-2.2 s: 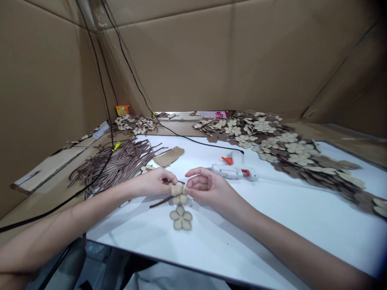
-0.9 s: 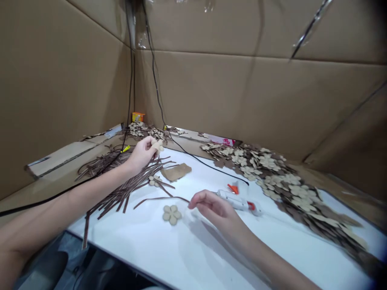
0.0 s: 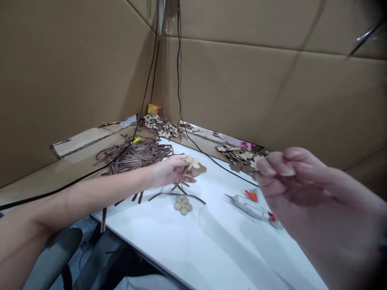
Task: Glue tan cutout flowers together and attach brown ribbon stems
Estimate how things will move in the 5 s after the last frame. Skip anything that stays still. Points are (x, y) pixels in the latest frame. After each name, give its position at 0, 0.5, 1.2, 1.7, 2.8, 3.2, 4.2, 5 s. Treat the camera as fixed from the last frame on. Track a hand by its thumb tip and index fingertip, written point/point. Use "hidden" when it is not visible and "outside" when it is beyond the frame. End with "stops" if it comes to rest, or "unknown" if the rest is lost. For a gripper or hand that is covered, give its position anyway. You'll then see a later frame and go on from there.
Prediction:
tan flower with brown ribbon stem: (192, 164) (191, 162) (192, 166) (194, 168) (195, 171) (194, 171) (186, 163) (189, 166)
brown ribbon strip: (177, 194) (177, 194) (177, 194) (177, 194) (177, 194) (177, 194) (177, 194) (193, 184)
left hand: (196, 163)/(194, 163) (190, 164)/(193, 161) (193, 169)/(196, 167) (195, 171)/(196, 170) (198, 173)/(196, 173) (197, 173)/(196, 172) (187, 164)/(187, 163) (189, 169)/(193, 168)
right hand: (285, 161)/(292, 158) (235, 196)/(236, 193) (225, 214)/(222, 191) (232, 198)/(229, 181) (240, 200)/(232, 192) (234, 202)/(223, 189) (197, 195)/(187, 192) (205, 181)/(195, 173)

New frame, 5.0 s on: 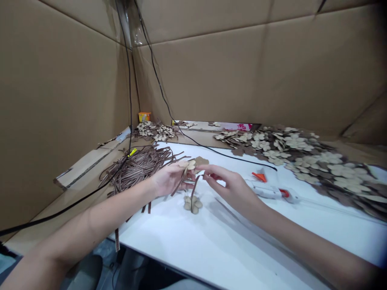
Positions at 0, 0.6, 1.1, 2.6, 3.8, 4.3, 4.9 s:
tan flower with brown ribbon stem: (187, 165) (192, 167) (191, 167) (185, 159) (173, 149) (179, 153) (190, 160)
brown ribbon strip: (196, 182) (210, 183) (214, 177) (210, 176) (197, 182) (206, 177) (220, 176)
left hand: (188, 169)/(192, 166) (193, 171)/(197, 169) (191, 172)/(197, 170) (186, 164)/(189, 161) (175, 154)/(178, 147) (182, 158)/(186, 153) (192, 166)/(197, 162)
right hand: (206, 176)/(195, 170) (211, 180)/(203, 177) (216, 178)/(214, 175) (213, 177)/(207, 182) (202, 207)/(197, 188) (208, 191)/(204, 175) (223, 172)/(213, 164)

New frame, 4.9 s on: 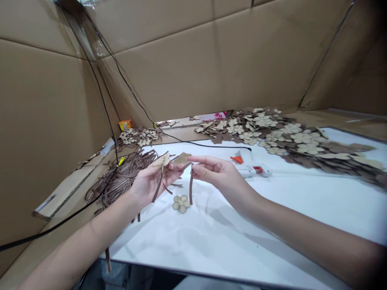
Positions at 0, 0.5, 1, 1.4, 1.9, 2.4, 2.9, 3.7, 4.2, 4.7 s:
tan flower with brown ribbon stem: (163, 161) (165, 164) (170, 168) (172, 170) (176, 174) (174, 177) (182, 187) (194, 198) (193, 195) (192, 199)
brown ribbon strip: (192, 170) (194, 165) (197, 164) (193, 166) (197, 171) (197, 170) (197, 172) (193, 180) (190, 176) (193, 180)
left hand: (167, 166)/(170, 161) (168, 168)/(172, 163) (172, 174)/(178, 169) (174, 174)/(181, 171) (176, 176)/(182, 173) (173, 178)/(183, 176) (182, 185)/(189, 184) (195, 192)/(191, 198) (191, 194)/(188, 197) (192, 196)/(191, 198)
right hand: (192, 166)/(186, 160) (194, 163)/(190, 161) (194, 165)/(192, 157) (193, 164)/(187, 166) (195, 166)/(187, 168) (196, 164)/(186, 166) (193, 165)/(178, 162) (192, 170)/(177, 163) (191, 171)/(181, 166) (192, 174)/(192, 184)

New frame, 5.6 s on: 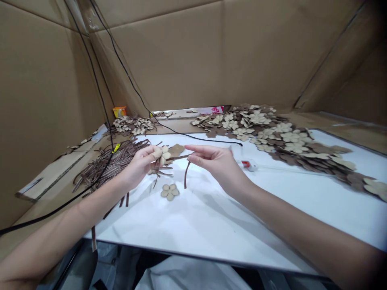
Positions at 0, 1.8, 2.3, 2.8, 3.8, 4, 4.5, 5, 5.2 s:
tan flower with brown ribbon stem: (161, 154) (138, 128) hidden hidden hidden hidden hidden hidden hidden
brown ribbon strip: (187, 157) (180, 170) (185, 163) (183, 169) (183, 170) (177, 180) (177, 176) (179, 173) (179, 173)
left hand: (164, 152)/(163, 158) (146, 131)/(147, 128) (183, 157)/(190, 165) (186, 165)/(188, 172) (187, 170)/(184, 173) (186, 169)/(182, 174) (185, 169)/(181, 173) (180, 163)/(184, 172) (182, 165)/(186, 175)
right hand: (187, 156)/(184, 148) (179, 167)/(179, 170) (187, 157)/(182, 160) (187, 158)/(184, 164) (183, 164)/(186, 154) (183, 163)/(186, 154) (184, 160)/(183, 167) (183, 162)/(184, 173) (183, 162)/(184, 172)

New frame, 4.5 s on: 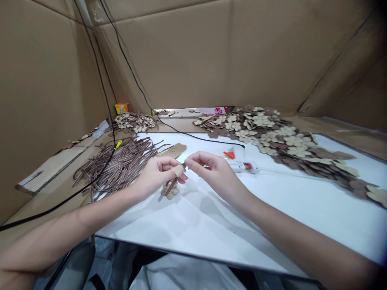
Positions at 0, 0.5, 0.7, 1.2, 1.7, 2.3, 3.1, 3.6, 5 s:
left hand: (187, 168)/(182, 172) (182, 162)/(186, 172) (184, 164)/(188, 175) (189, 169)/(187, 173) (185, 166)/(189, 177) (190, 169)/(182, 175) (190, 171)/(183, 177) (182, 164)/(186, 175) (183, 166)/(182, 176)
right hand: (186, 159)/(185, 166) (185, 162)/(186, 172) (186, 161)/(186, 171) (185, 162)/(185, 172) (186, 162)/(188, 173) (184, 161)/(187, 171) (183, 163)/(186, 174) (184, 163)/(187, 172) (184, 163)/(184, 173)

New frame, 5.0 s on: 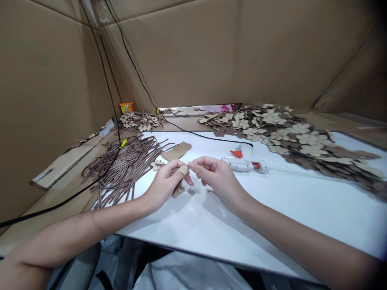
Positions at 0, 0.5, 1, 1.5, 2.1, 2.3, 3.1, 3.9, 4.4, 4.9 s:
brown ribbon strip: (187, 168) (186, 167) (170, 172) (170, 174) (170, 180) (173, 181) (172, 182) (171, 186) (172, 182) hidden
tan cutout flower: (177, 190) (177, 190) (177, 190) (177, 190) (177, 190) (177, 190) (177, 190) (170, 188) stops
left hand: (189, 165)/(187, 175) (187, 164)/(184, 175) (174, 182)/(167, 186) (173, 182)/(166, 187) (177, 181)/(168, 187) (180, 181)/(171, 187) (176, 183)/(165, 186) (170, 185)/(162, 190) (170, 184)/(166, 188) (171, 185)/(166, 190)
right hand: (189, 161)/(189, 171) (189, 162)/(191, 172) (181, 195)/(176, 180) (183, 186)/(172, 178) (179, 183)/(176, 177) (177, 181)/(177, 185) (177, 182)/(176, 188) (178, 185)/(180, 191) (176, 180)/(178, 189) (176, 180)/(177, 181)

